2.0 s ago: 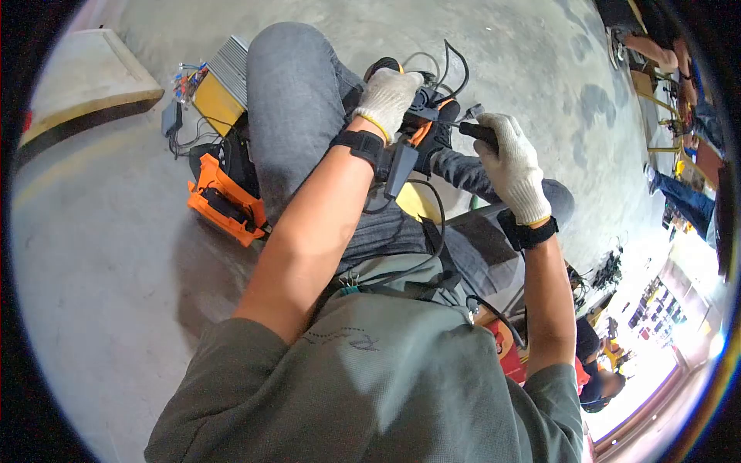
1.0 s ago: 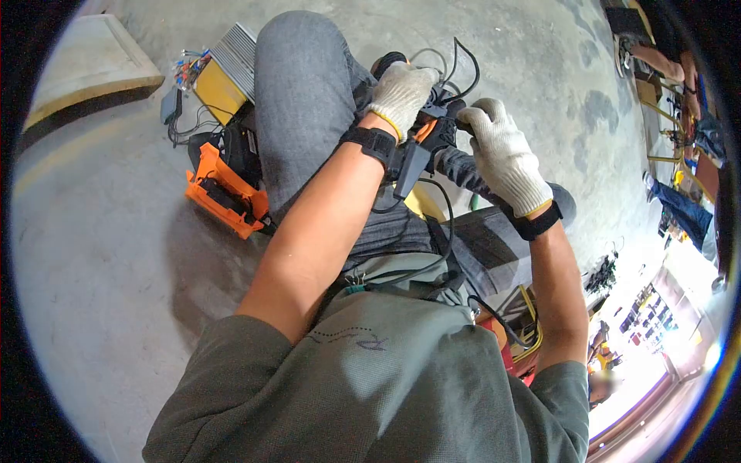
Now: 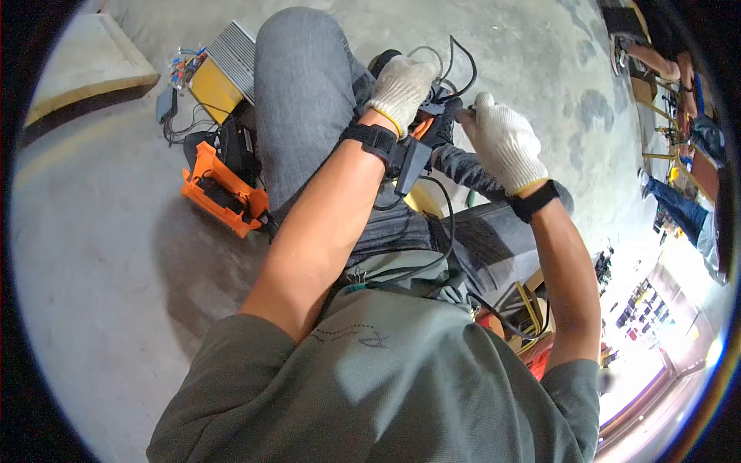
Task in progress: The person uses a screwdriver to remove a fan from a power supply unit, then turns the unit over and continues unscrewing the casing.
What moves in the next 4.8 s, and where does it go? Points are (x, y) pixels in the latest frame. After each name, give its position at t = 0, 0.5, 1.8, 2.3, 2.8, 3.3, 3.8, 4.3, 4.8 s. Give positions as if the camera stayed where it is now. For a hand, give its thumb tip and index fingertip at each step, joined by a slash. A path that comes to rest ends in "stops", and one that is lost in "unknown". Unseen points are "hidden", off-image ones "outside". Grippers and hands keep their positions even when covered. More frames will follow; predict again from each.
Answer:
red and black screwdriver: (465, 115) (466, 112) (468, 119) (467, 117) (468, 114) (465, 117) (467, 116) (497, 107) (483, 96)
left hand: (432, 70)/(424, 80) (430, 69)/(425, 81) (431, 72)/(422, 80) (425, 68)/(419, 79) (424, 65)/(419, 75) (419, 60)/(410, 68) (419, 61)/(410, 75) (422, 63)/(416, 77) (426, 66)/(423, 76)
right hand: (469, 124)/(474, 108) (468, 116)/(476, 105) (473, 126)/(472, 111) (473, 120)/(473, 108) (468, 118)/(480, 107) (470, 124)/(464, 109) (470, 120)/(477, 107) (508, 115)/(514, 98) (494, 103)/(494, 87)

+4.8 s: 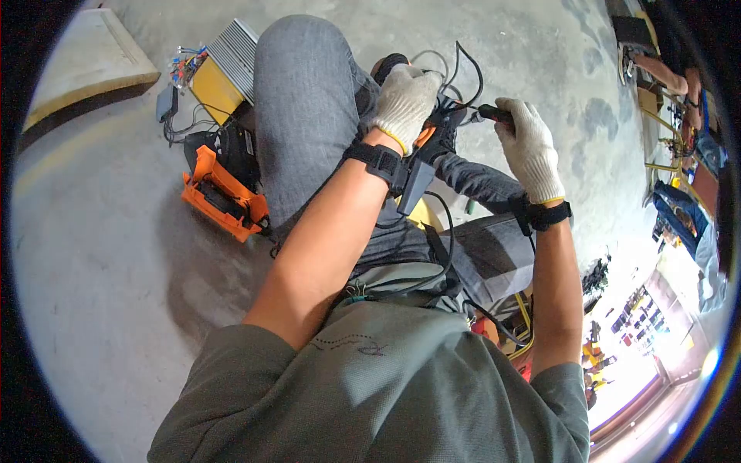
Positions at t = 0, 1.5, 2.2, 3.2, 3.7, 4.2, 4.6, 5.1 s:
red and black screwdriver: (490, 112) (483, 101) (475, 100) (470, 105) (482, 123) (469, 141) (487, 162) (464, 148)
left hand: (433, 79)/(429, 87) (447, 125)/(444, 97) (446, 125)/(447, 98) (443, 116)/(446, 104) (442, 139)/(447, 113) (443, 149)/(445, 118) stops
right hand: (501, 120)/(502, 103) (490, 102)/(497, 107) (477, 100)/(483, 103) (488, 130)/(479, 111) (487, 122)/(487, 133) (476, 164)/(477, 151) (488, 143)/(480, 152) (470, 165)/(472, 153)

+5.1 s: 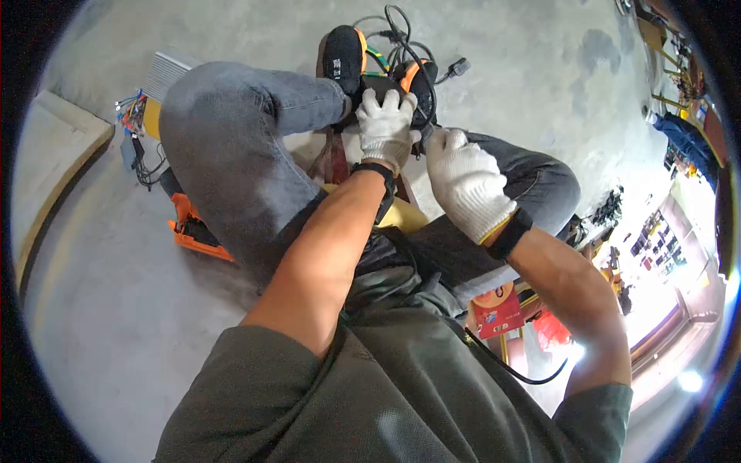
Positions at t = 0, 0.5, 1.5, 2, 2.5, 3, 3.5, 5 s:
red and black screwdriver: (433, 140) (452, 140) (397, 124) (390, 123) (386, 120) (387, 109) hidden hidden
left hand: (414, 133)/(409, 99) (411, 131)/(405, 92) (378, 99)/(365, 102) (380, 96)/(370, 105) (382, 95)/(372, 103) (379, 96)/(368, 100) (383, 93)/(372, 90) (385, 102)/(378, 94)
right hand: (442, 160)/(444, 143) (453, 146)/(461, 143) (418, 149)/(407, 122) (415, 147)/(405, 124) (402, 143)/(395, 124) (382, 117)/(398, 111) (385, 147)/(392, 127) (385, 144)/(397, 128)

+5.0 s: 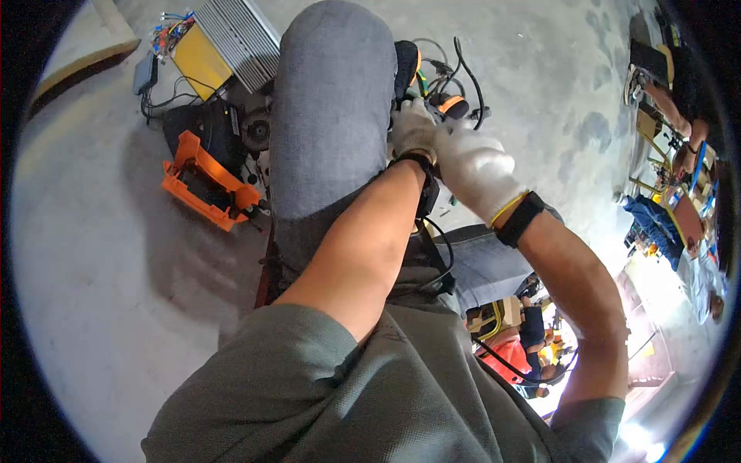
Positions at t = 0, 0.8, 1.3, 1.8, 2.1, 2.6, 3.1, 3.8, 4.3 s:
black power supply unit with cords: (424, 110) (423, 110) (424, 109) (430, 117) (430, 116) (443, 122) (433, 119) stops
red and black screwdriver: hidden (445, 122) (450, 127) (465, 130) (549, 136) (552, 215) (569, 220) (560, 199) (518, 142)
left hand: (432, 120)/(425, 111) (428, 120)/(424, 113) (426, 126)/(423, 121) (431, 118)/(421, 111) (422, 116)/(412, 108) (465, 150)/(455, 112) (447, 111)/(429, 86) (437, 123)/(416, 97) (436, 131)/(403, 105)
right hand: (441, 151)/(449, 143) (454, 139)/(455, 128) (452, 148)/(454, 132) (476, 128)/(474, 135) (563, 153)/(546, 142) (559, 227)/(545, 219) (575, 237)/(559, 223) (556, 198)/(553, 191) (513, 130)/(504, 138)

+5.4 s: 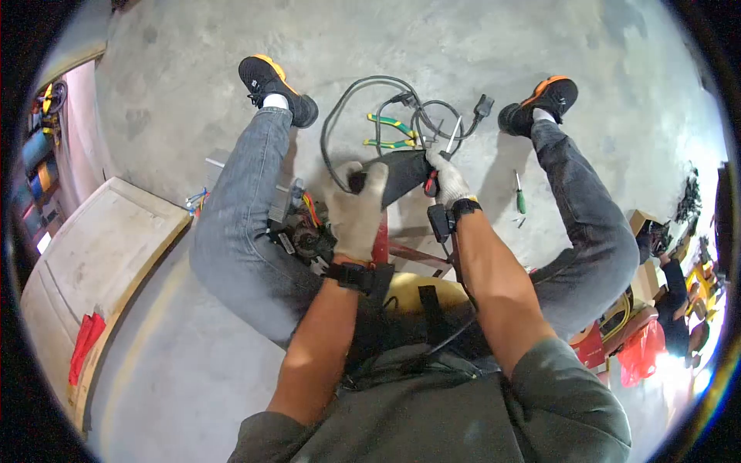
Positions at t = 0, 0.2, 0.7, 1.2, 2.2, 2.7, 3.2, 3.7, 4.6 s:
black power supply unit with cords: (397, 175) (399, 167) (376, 273) (357, 196) (399, 280) (397, 295) (390, 253) (371, 211) (410, 183)
red and black screwdriver: (441, 162) (468, 150) (556, 432) (485, 443) (474, 344) (469, 299) (450, 253) (440, 205) (450, 190)
left hand: (378, 169)/(363, 170) (347, 158)/(348, 155) (279, 208)/(348, 174) (258, 232)/(303, 188) (310, 206)/(336, 202) (312, 281)/(369, 249) (356, 229)/(391, 216) (331, 187)/(365, 178) (396, 171)/(414, 170)
right hand: (427, 149)/(423, 160) (452, 137)/(446, 142) (480, 443)/(517, 395) outside/(471, 396) (453, 366)/(440, 287) (442, 310)/(429, 254) (422, 271)/(410, 218) (408, 232)/(409, 171) (428, 206)/(438, 186)

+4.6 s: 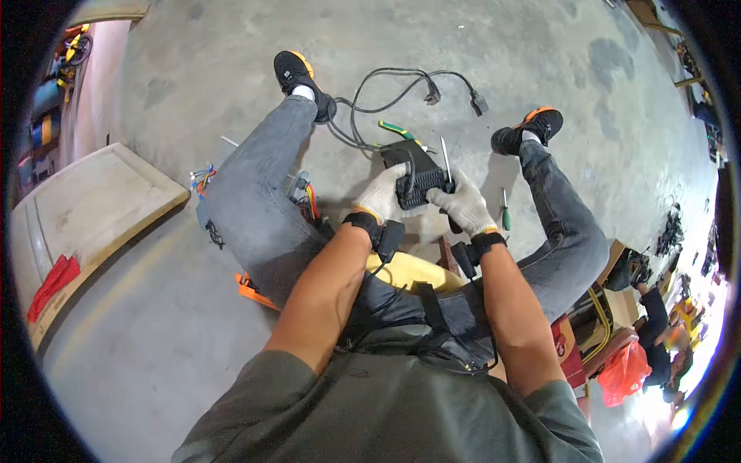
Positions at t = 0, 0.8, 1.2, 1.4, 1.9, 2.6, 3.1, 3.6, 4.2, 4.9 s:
black power supply unit with cords: (415, 174) (423, 166) (425, 164) (426, 163) (424, 162) (422, 160) (426, 162) (417, 149) (416, 148) (424, 165)
red and black screwdriver: (449, 182) (458, 171) (456, 168) (453, 165) (452, 166) (453, 172) (470, 182) (469, 173) (473, 174) (459, 173)
left hand: (404, 163)/(418, 166) (405, 155)/(418, 156) (415, 180)/(412, 159) (419, 178)/(409, 159) (419, 174)/(400, 149) (428, 161)/(413, 152) (432, 167)/(426, 168) (424, 147)/(415, 151) (422, 144)/(408, 159) (435, 167)/(398, 162)
right hand: (430, 192)/(438, 179) (432, 174)/(446, 169) (431, 169)/(445, 168) (429, 168)/(443, 166) (428, 169)/(441, 160) (435, 172)/(436, 166) (464, 175)/(462, 180) (462, 169)/(461, 173) (465, 169)/(464, 174) (447, 171)/(451, 167)

